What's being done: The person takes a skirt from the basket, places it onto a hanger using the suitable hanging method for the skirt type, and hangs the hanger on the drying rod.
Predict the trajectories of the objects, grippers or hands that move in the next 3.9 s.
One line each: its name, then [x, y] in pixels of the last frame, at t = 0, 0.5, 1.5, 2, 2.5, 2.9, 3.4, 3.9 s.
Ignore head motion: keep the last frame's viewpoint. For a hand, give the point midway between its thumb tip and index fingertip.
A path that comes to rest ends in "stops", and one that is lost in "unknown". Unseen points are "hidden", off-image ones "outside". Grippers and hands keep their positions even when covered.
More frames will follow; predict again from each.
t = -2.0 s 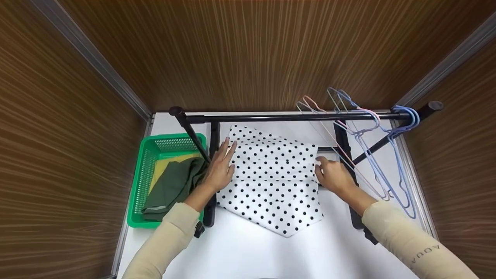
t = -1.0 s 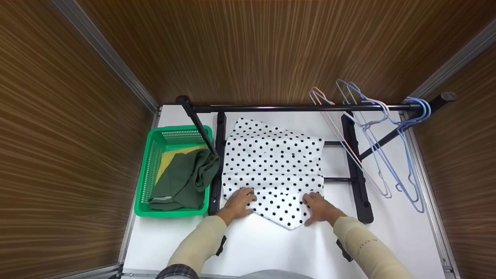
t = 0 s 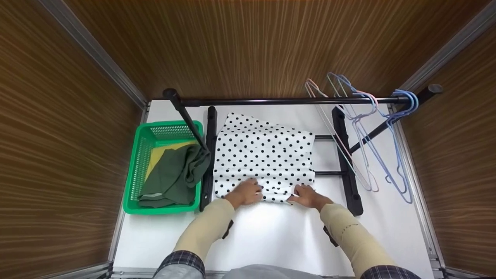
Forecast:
white polka dot skirt: [264, 161] [264, 160] [263, 159] [263, 163] [263, 171] stops
left hand: [268, 191] [290, 192] [265, 191] [235, 202] unknown
right hand: [297, 196] [296, 194] [294, 195] [294, 197] [295, 194] [295, 185] [303, 156] [305, 151]

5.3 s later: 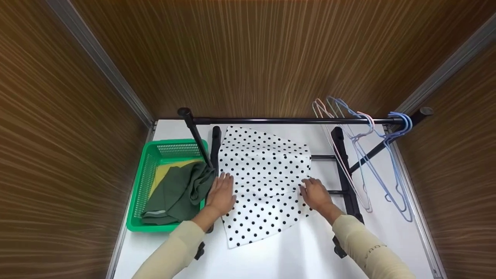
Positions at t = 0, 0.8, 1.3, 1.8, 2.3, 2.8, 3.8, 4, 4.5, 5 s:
blue wire hanger: [385, 162] [385, 162] [384, 153] [384, 158] [386, 159] [381, 172] [346, 199] [338, 203] [320, 213] [289, 215]

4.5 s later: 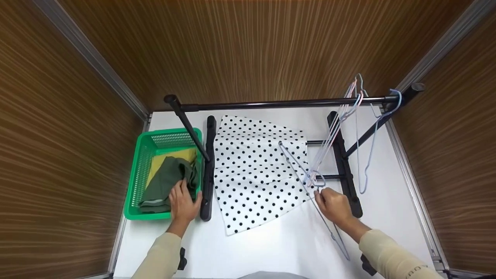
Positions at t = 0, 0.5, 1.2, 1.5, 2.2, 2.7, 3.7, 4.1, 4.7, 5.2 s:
blue wire hanger: [315, 197] [284, 200] [278, 169] [294, 172] [315, 169] [308, 154] [330, 151] [327, 163] [328, 160] hidden
left hand: [197, 183] [197, 183] [198, 184] [198, 185] [199, 182] [200, 175] [303, 212] [299, 194] [284, 174] unknown
right hand: [324, 195] [289, 199] [279, 161] [297, 161] [322, 159] [317, 153] [332, 142] stops

